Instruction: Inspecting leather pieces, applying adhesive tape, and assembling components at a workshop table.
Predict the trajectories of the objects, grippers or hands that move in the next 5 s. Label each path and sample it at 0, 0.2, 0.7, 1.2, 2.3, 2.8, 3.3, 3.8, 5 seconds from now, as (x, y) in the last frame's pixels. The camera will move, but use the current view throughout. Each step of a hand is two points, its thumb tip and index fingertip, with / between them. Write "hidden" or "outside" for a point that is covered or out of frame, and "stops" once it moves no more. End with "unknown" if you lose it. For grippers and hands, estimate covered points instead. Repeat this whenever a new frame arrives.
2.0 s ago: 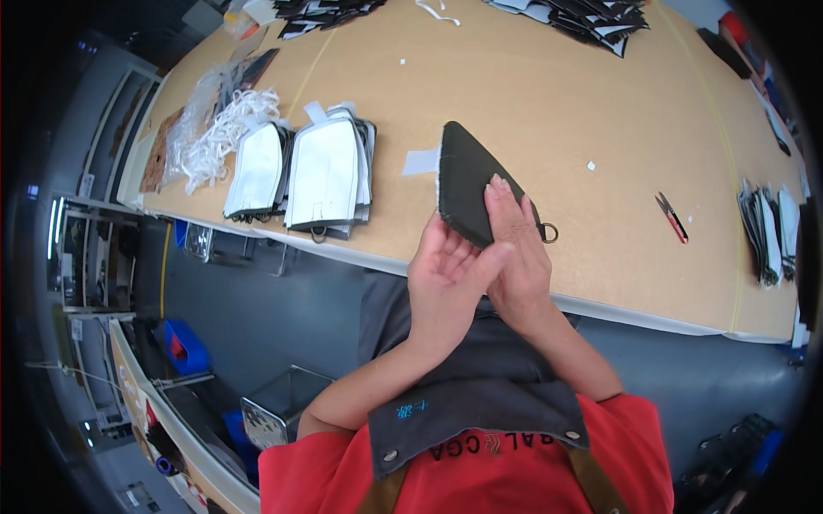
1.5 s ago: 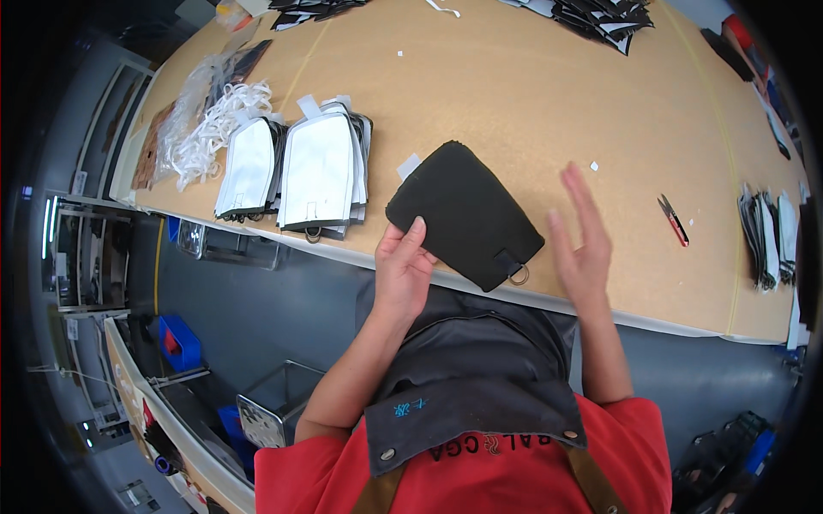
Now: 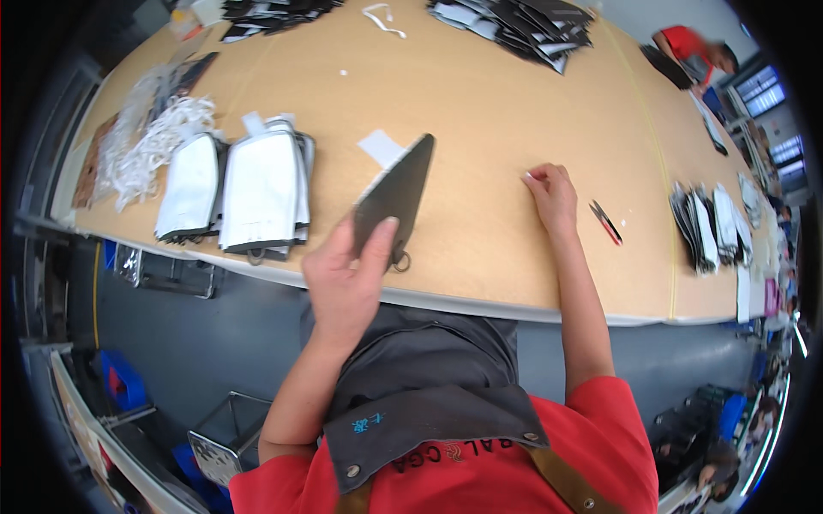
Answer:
dark leather panel with ring and white backing card: (393, 203) (402, 197) (454, 194) (458, 195) (423, 237) (427, 248) (428, 251) (428, 254) (393, 237)
small white chalk piece: (529, 175) (524, 177) (478, 205) (469, 213) (421, 192) (414, 194) (418, 196) (413, 195) (449, 188)
left hand: (389, 226)/(381, 203) (402, 223)/(390, 191) (441, 228)/(436, 192) (444, 231)/(438, 191) (423, 211)/(422, 201) (425, 213)/(425, 204) (425, 216)/(425, 208) (425, 215)/(424, 210) (372, 272)/(361, 241)
right hand: (530, 176)/(535, 175) (528, 171)/(530, 170) (492, 204)/(492, 198) (470, 204)/(490, 211) (427, 188)/(448, 194) (420, 191)/(440, 193) (423, 193)/(443, 197) (420, 194)/(440, 198) (452, 177)/(463, 191)

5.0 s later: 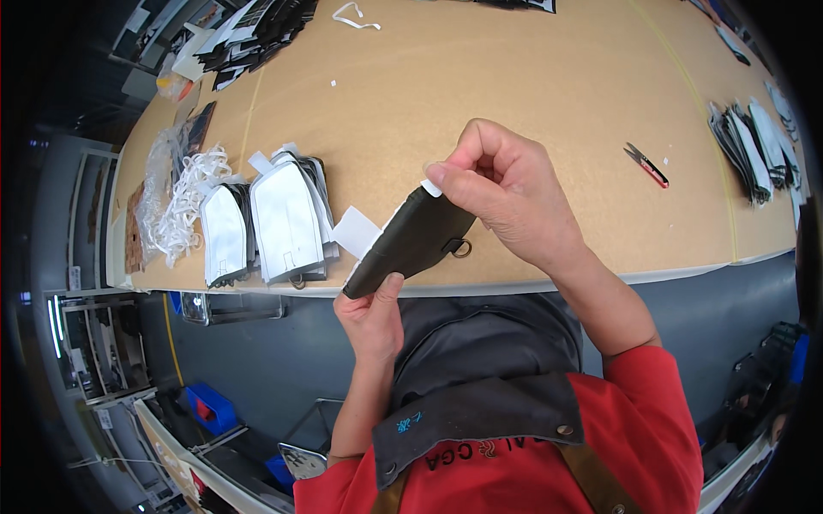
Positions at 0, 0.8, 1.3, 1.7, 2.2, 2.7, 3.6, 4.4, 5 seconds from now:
dark leather panel with ring and white backing card: (411, 239) (408, 241) (413, 241) (404, 239) (404, 239) (403, 237) (406, 242) (434, 257) (453, 267)
small white chalk piece: (431, 188) (445, 200) (437, 190) (438, 211) (435, 196) (437, 197) (522, 174) stops
left hand: (398, 279)/(380, 251) (395, 280)/(378, 250) (402, 280)/(383, 252) (397, 277)/(380, 249) (398, 277)/(379, 249) (394, 276)/(379, 247) (363, 257)/(358, 232) (397, 263)/(395, 242) (442, 300)/(429, 265)
right hand: (434, 173)/(455, 182) (445, 187)/(467, 195) (444, 181)/(459, 185) (446, 199)/(461, 202) (439, 188)/(459, 193) (439, 190)/(460, 194) (568, 167)/(570, 182) (657, 443)/(657, 418) (476, 258)/(465, 228)

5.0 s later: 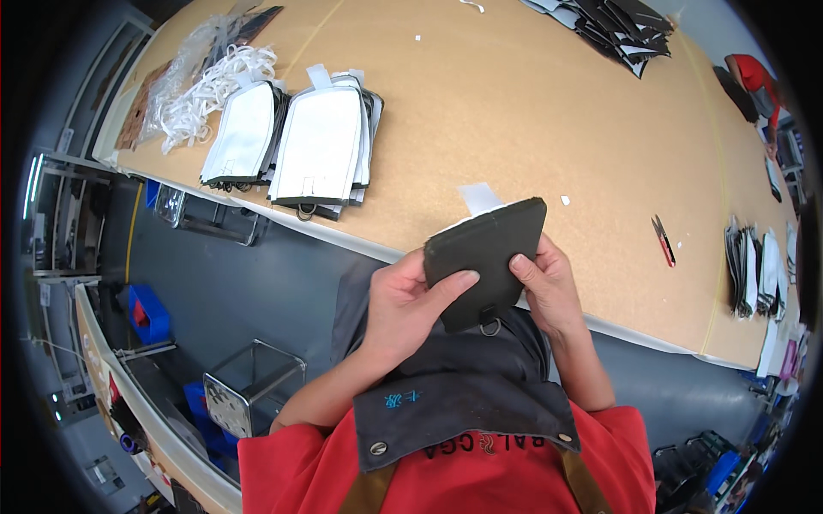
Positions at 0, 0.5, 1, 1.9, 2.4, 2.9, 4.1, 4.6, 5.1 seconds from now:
dark leather panel with ring and white backing card: (486, 257) (460, 218) (453, 212) (431, 179) (445, 186) (466, 195) (464, 198) (460, 199) (453, 193)
small white chalk piece: (566, 200) (566, 200) (566, 200) (558, 197) (561, 178) (477, 178) (477, 184) (473, 183) (480, 170)
left hand: (469, 285)/(467, 246) (426, 254)/(431, 219) (420, 244)/(427, 212) (372, 177)/(366, 148) (403, 192)/(395, 157) (450, 215)/(446, 172) (449, 214)/(448, 170) (446, 206)/(444, 162) (433, 186)/(428, 148)
right hand: (511, 257)/(504, 225) (465, 234)/(467, 215) (460, 224)/(462, 206) (564, 202)/(569, 197) (570, 180)/(562, 179) (497, 185)/(505, 185) (499, 196)/(508, 195) (495, 195)/(505, 190) (497, 181)/(506, 176)

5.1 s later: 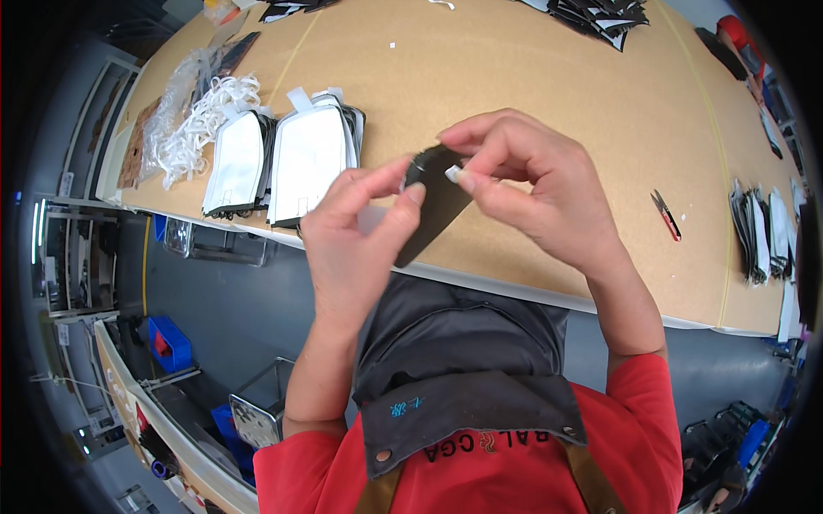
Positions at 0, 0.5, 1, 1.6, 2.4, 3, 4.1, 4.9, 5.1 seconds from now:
dark leather panel with ring and white backing card: (432, 199) (402, 193) (406, 200) (467, 186) (478, 182) (467, 192) (462, 193) stops
small white chalk piece: (454, 173) (556, 174) stops
left hand: (414, 194)/(404, 158) (313, 179)/(317, 161) (319, 196)/(330, 179) (378, 212)/(387, 195) (454, 263)/(460, 249) (431, 265)/(438, 253) (433, 255)/(433, 241) (447, 268)/(444, 257) (450, 275)/(450, 261)
right hand: (471, 181)/(480, 175) (563, 177)/(570, 178) (545, 191)/(523, 191) (500, 210)/(480, 200) (522, 197)/(512, 189) (503, 205)/(492, 198) (494, 208)/(481, 200) (498, 210)/(488, 202) (502, 208)/(488, 200)

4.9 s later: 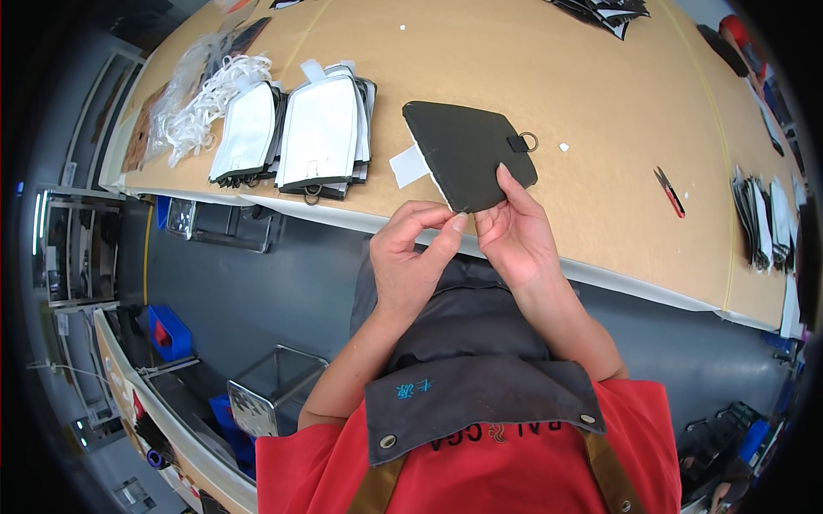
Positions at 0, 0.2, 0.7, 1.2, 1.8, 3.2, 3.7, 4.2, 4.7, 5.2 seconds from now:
dark leather panel with ring and white backing card: (468, 153) (469, 152) (503, 167) (506, 172) (514, 142) (453, 168) (479, 172) (481, 152) (477, 156) (470, 156)
left hand: (457, 223)/(454, 213) (460, 232)/(460, 218) (418, 205)/(437, 192) (436, 219)/(447, 212) (396, 175)/(385, 142) unknown
right hand: (507, 170)/(496, 163) (510, 168)/(497, 162) (532, 181)/(508, 172) (534, 190)/(510, 176) (536, 172)/(536, 148) (421, 181)/(420, 106) (421, 165)/(433, 117) (519, 129)/(519, 106) (531, 145)/(533, 138) (508, 132)/(512, 119)

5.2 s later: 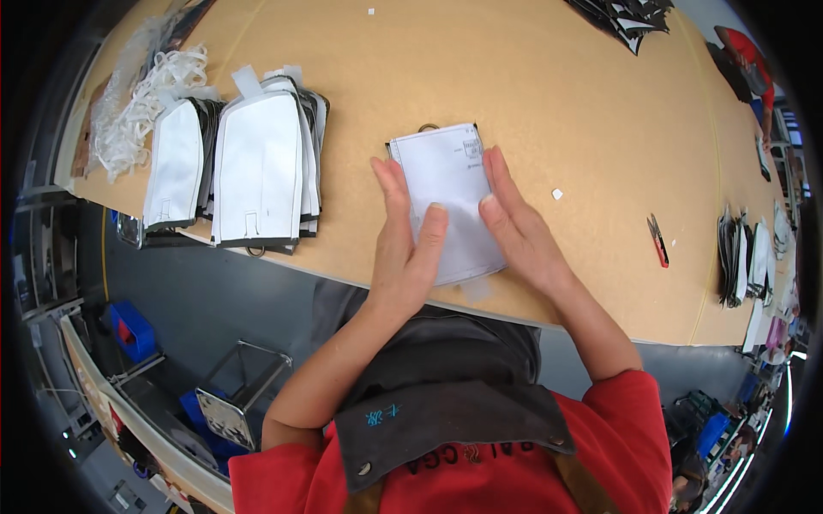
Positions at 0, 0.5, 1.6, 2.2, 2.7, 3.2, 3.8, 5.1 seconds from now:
dark leather panel with ring and white backing card: (446, 203) (445, 207) (444, 209) (442, 231) stops
left hand: (425, 202)/(367, 163) (369, 182)/(341, 148) (426, 290)/(436, 275) (398, 293)/(386, 264) (407, 293)/(399, 261) (413, 297)/(405, 265) (405, 293)/(395, 263) (421, 253)/(422, 241)
right hand: (499, 188)/(501, 151) (514, 170)/(510, 135) (459, 295)/(453, 273) (456, 279)/(456, 247) (452, 276)/(446, 242) (458, 267)/(432, 237) (462, 258)/(422, 229) (438, 273)/(398, 241)

